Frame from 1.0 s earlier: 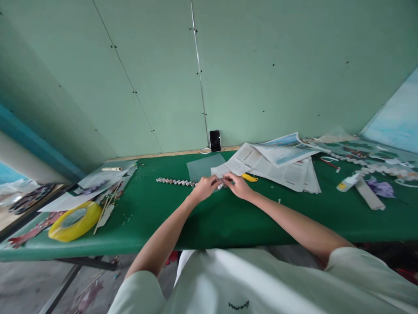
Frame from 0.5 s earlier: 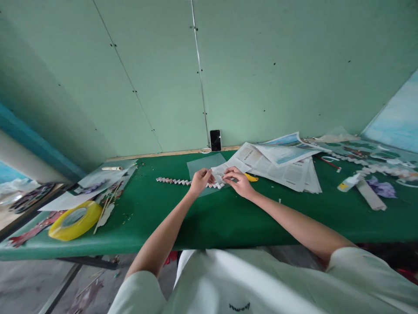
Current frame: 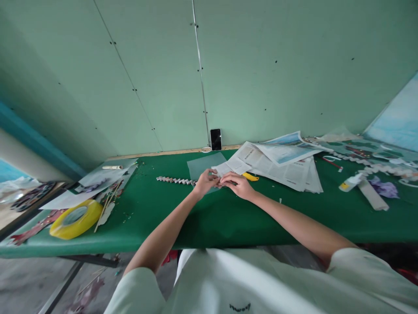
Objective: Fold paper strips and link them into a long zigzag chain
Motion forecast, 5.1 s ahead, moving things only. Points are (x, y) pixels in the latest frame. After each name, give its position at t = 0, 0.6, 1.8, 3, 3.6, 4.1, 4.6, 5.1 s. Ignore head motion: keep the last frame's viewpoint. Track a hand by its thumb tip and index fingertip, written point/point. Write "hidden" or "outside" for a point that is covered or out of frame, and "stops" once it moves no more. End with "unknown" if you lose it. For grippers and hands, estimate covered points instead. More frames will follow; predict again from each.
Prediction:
left hand: (222, 178)/(215, 174) (220, 175)/(210, 168) (222, 178)/(214, 171) (221, 175)/(211, 169) (222, 176)/(212, 169) (224, 178)/(221, 178) stops

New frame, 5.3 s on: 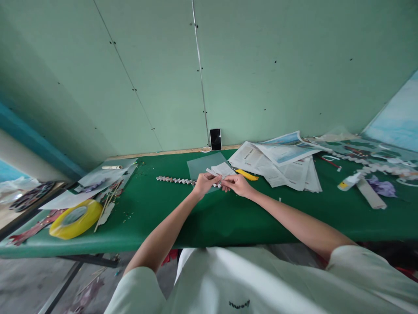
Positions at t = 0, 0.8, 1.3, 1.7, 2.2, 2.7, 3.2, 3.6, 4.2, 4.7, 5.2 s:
folded paper strip: (216, 175) (217, 176) (224, 179) stops
left hand: (223, 176)/(221, 181) (223, 177)/(221, 177) (229, 185)/(226, 190) (225, 180)/(225, 185) (225, 180)/(224, 187) (224, 181)/(221, 188) (221, 182)/(221, 189) (221, 183)/(220, 189) (222, 185)/(220, 190) (222, 183)/(220, 188) (222, 183)/(222, 186)
right hand: (222, 182)/(222, 188) (222, 182)/(224, 188) (224, 178)/(226, 183) (227, 177)/(221, 171) (227, 181)/(217, 175) (225, 180)/(218, 172) (223, 183)/(222, 182) (223, 181)/(222, 183) (223, 181)/(224, 185) (223, 181)/(223, 183) (223, 181)/(227, 186)

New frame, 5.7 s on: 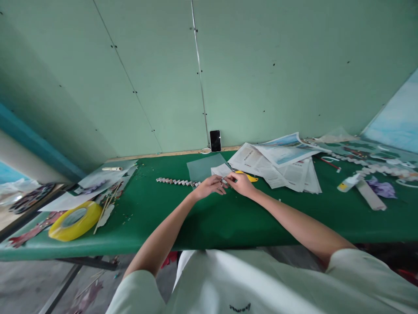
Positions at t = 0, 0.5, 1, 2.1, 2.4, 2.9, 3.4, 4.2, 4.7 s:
left hand: (223, 183)/(224, 180) (224, 181)/(219, 182) (222, 180)/(220, 182) (223, 185)/(220, 190) (217, 177)/(217, 182) (189, 182)/(186, 175) (223, 188)/(225, 184) (221, 180)/(217, 177) (216, 182)/(212, 182)
right hand: (225, 179)/(228, 183) (223, 183)/(221, 185) (223, 182)/(223, 185) (222, 188)/(228, 192) (223, 185)/(223, 189) (223, 184)/(223, 186) stops

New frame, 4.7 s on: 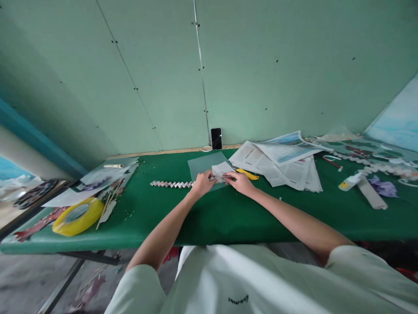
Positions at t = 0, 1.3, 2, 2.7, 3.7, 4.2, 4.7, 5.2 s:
zigzag paper chain: (187, 185) (189, 190) (186, 189) (185, 191) (186, 194) (186, 196) (186, 196) (182, 202)

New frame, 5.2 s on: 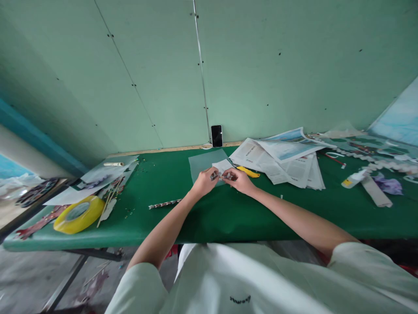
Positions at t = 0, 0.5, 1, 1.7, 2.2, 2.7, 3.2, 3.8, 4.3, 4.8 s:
zigzag paper chain: (182, 200) (186, 200) (195, 197) (195, 197) (195, 197) (195, 198) stops
right hand: (222, 179)/(223, 177) (221, 183)/(225, 182) (221, 183)/(224, 183) (221, 184)/(223, 184) (221, 183)/(227, 187) (222, 179)/(221, 182) (223, 177)/(223, 184) (217, 182)/(222, 191) (216, 181)/(224, 192) (219, 176)/(222, 184)

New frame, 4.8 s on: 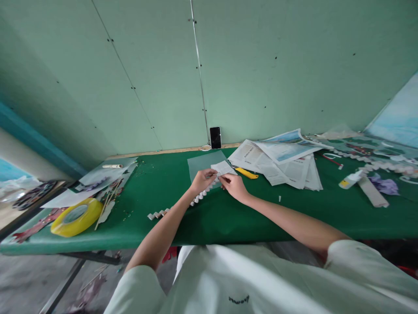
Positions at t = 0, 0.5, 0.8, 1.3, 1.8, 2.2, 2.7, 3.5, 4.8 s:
zigzag paper chain: (193, 202) (195, 201) (196, 202) (185, 203) (185, 203) (185, 202) (183, 203) stops
left hand: (218, 176)/(217, 174) (217, 175)/(220, 173) (218, 175)/(219, 172) (219, 178)/(222, 177) (219, 179)/(221, 181) (219, 180)/(220, 183) (220, 182)/(223, 184) (220, 180)/(226, 178) (224, 177)/(222, 179)
right hand: (218, 177)/(221, 186) (221, 176)/(219, 179) (222, 176)/(220, 174) (223, 174)/(222, 172) (223, 174)/(223, 173) (223, 175)/(224, 173) stops

